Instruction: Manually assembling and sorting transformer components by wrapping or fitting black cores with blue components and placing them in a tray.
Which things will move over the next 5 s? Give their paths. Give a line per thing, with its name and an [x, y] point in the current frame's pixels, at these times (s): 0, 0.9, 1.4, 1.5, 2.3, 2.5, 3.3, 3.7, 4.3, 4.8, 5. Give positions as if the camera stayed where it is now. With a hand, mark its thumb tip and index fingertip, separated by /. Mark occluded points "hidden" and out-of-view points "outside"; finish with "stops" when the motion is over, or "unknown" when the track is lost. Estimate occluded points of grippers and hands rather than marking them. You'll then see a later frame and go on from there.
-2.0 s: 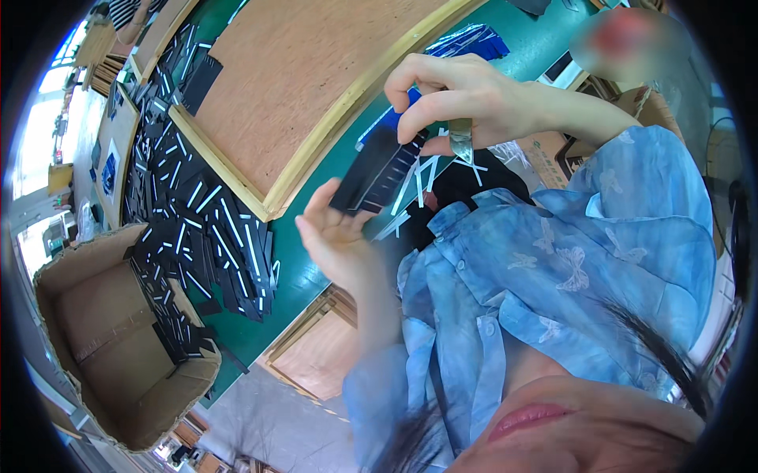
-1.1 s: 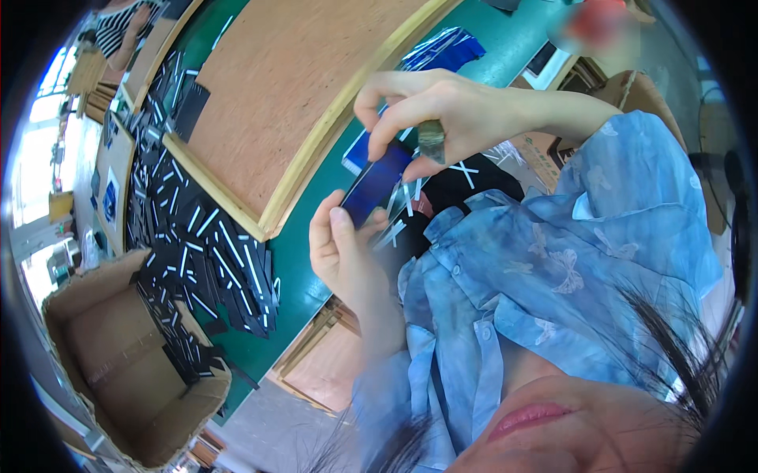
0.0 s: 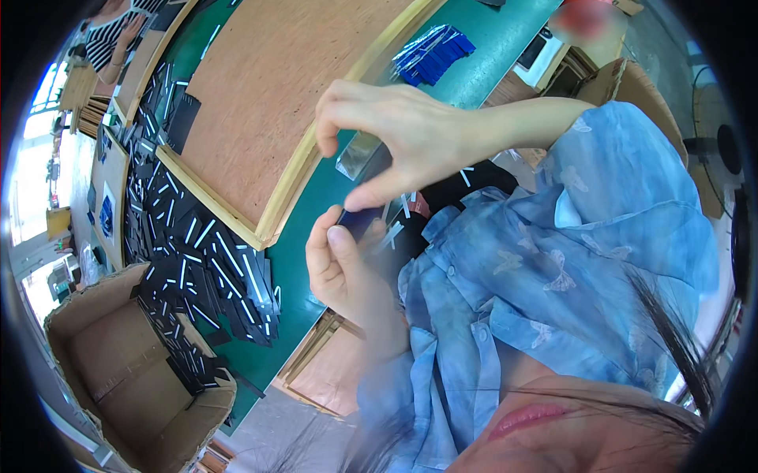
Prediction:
small metal blade: [358, 155] hidden hidden hidden [286, 192] [275, 204] [417, 103] [423, 111] [420, 114] [422, 160] [418, 174]
black card with adhesive strip: [365, 195] [195, 139] [186, 129] [187, 126] stops
blue segmented strip: [370, 199] [198, 139] [189, 130] [190, 126] hidden hidden hidden hidden hidden hidden hidden
black card with adhesive strip: hidden hidden hidden hidden [274, 253] [295, 231] [323, 212] [310, 218] [309, 220] [291, 244] [318, 218]
blue segmented strip: hidden hidden hidden hidden hidden hidden [372, 139] [375, 139] [382, 143] [387, 184] [377, 205]
left hand: [332, 229]/[332, 208] [290, 246]/[262, 230] [308, 249]/[285, 232] [308, 249]/[284, 234] [273, 279]/[267, 269] [276, 268]/[272, 245] [289, 247]/[285, 228] [275, 270]/[284, 237] [263, 282]/[284, 239] [257, 315]/[271, 266] [268, 291]/[292, 241]
right hand: [363, 186]/[342, 139] [224, 126]/[209, 113] [200, 116]/[191, 109] [201, 112]/[192, 104] [288, 250]/[273, 225] [308, 232]/[265, 202] [408, 124]/[386, 106] [408, 122]/[387, 109] [408, 133]/[385, 116] [398, 153]/[381, 149] [395, 167]/[376, 159]

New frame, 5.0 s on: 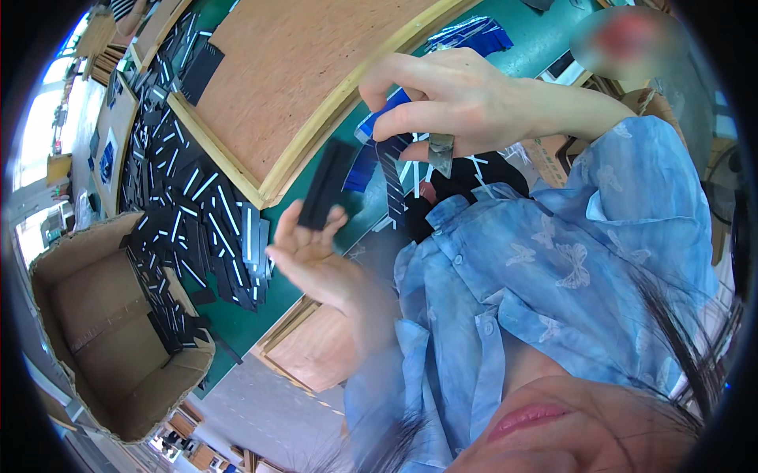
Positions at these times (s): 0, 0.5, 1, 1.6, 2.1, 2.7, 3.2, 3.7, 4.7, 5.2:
small metal blade: [441, 153] [427, 159] [435, 174] [442, 166] [443, 153] [440, 158] [430, 143] [436, 144] [385, 104] [406, 78]
black card with adhesive strip: [327, 183] [354, 163] [350, 171] [351, 173] [356, 173] [358, 176] [367, 178] [375, 178] [373, 182] [333, 184]
blue segmented strip: [393, 177] [371, 169] [371, 179] [375, 184] [376, 177] [375, 181] [375, 176] [374, 180] [370, 184] [341, 184]
left hand: [264, 252]/[296, 203] [286, 232]/[328, 173] [279, 235]/[320, 178] [274, 243]/[320, 184] [277, 241]/[321, 184] [279, 246]/[323, 187] [330, 203]/[329, 188] [319, 205]/[328, 185] [332, 208]/[331, 190] [294, 206]/[303, 197]
right hand: [417, 142]/[402, 130] [410, 128]/[409, 114] [416, 144]/[408, 131] [431, 146]/[405, 141] [432, 150]/[402, 134] [436, 150]/[408, 137] [419, 158]/[393, 141] [418, 175]/[399, 153] [376, 168]/[374, 112] [362, 130]/[353, 123]

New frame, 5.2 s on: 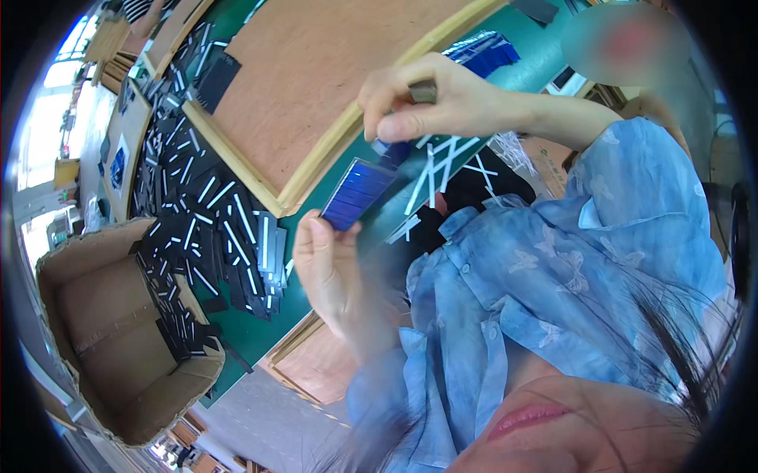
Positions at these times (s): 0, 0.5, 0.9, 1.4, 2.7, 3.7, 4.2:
small metal blade: [423, 92] hidden hidden hidden [450, 214] [457, 174] [461, 150]
black card with adhesive strip: [355, 194] [229, 95] [220, 93] [220, 89] [227, 87] stops
blue segmented strip: [359, 195] [231, 97] [222, 95] [222, 91] hidden hidden hidden
blue segmented strip: [397, 155] [397, 155] [397, 155] [397, 155] [397, 155] [392, 184] [392, 192]
black card with adhesive strip: hidden hidden hidden hidden [325, 222] [325, 217] [377, 183]
left hand: [315, 215]/[323, 207] [328, 222]/[291, 208] [337, 226]/[307, 211] [337, 227]/[311, 210] [293, 248]/[290, 227] [285, 263]/[296, 231] [303, 238]/[351, 192]
right hand: [383, 142]/[373, 136] [247, 86]/[234, 77] [238, 84]/[226, 77] [241, 79]/[238, 67] [460, 224]/[452, 221] [420, 163]/[409, 171] [440, 169]/[414, 154]

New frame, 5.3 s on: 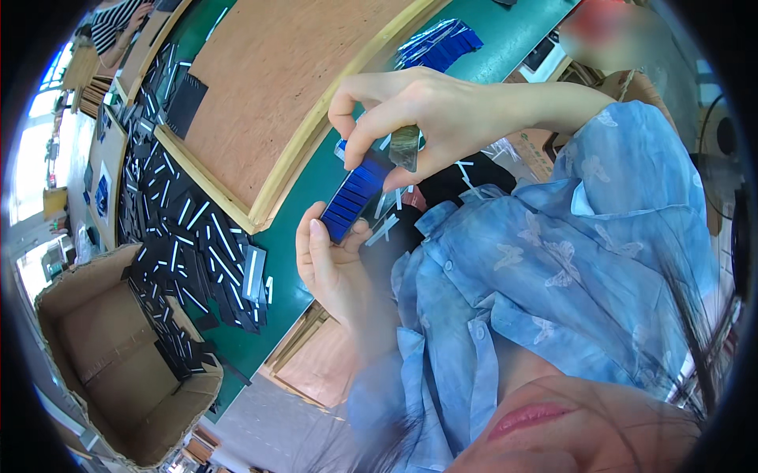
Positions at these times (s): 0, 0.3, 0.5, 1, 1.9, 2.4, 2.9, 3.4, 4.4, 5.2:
small metal blade: [404, 148] [406, 153] [404, 152] [408, 111] [399, 124] [403, 114] [404, 114] hidden hidden hidden
blue segmented strip: [355, 199] [355, 200] [354, 199] [358, 203] [386, 195] [385, 190] [388, 188] [369, 187] [196, 118] hidden
black card with adhesive strip: [352, 196] [352, 196] [351, 196] [356, 200] [387, 190] [386, 185] [390, 182] [369, 184] [210, 105] [199, 106]
right hand: [396, 179]/[373, 164] [394, 180]/[373, 166] [395, 180]/[372, 164] [396, 158]/[374, 151] [386, 176]/[392, 165] [388, 167]/[400, 160] [389, 166]/[403, 159] [372, 144]/[373, 104] [215, 110]/[204, 100] [204, 118]/[193, 105]

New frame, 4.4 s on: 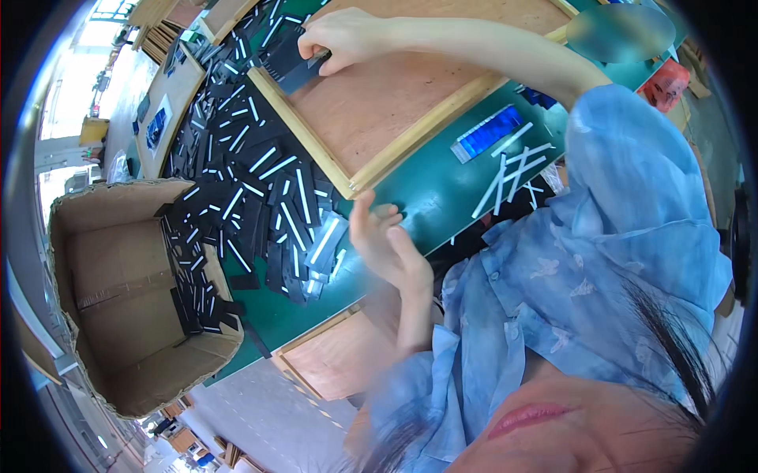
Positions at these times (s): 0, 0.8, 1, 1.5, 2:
small metal blade: hidden hidden [386, 158] [434, 184] [493, 118]
black card with adhesive strip: [326, 241] [325, 241] [301, 262] [401, 213] [423, 180]
left hand: [387, 222]/[358, 198] [323, 250]/[308, 247] [306, 260]/[296, 264] [402, 217]/[379, 195] [386, 200]/[386, 180]
right hand: [328, 73]/[318, 59] [326, 73]/[315, 59] [384, 180]/[381, 164] [433, 205]/[420, 190] [480, 208]/[475, 204]

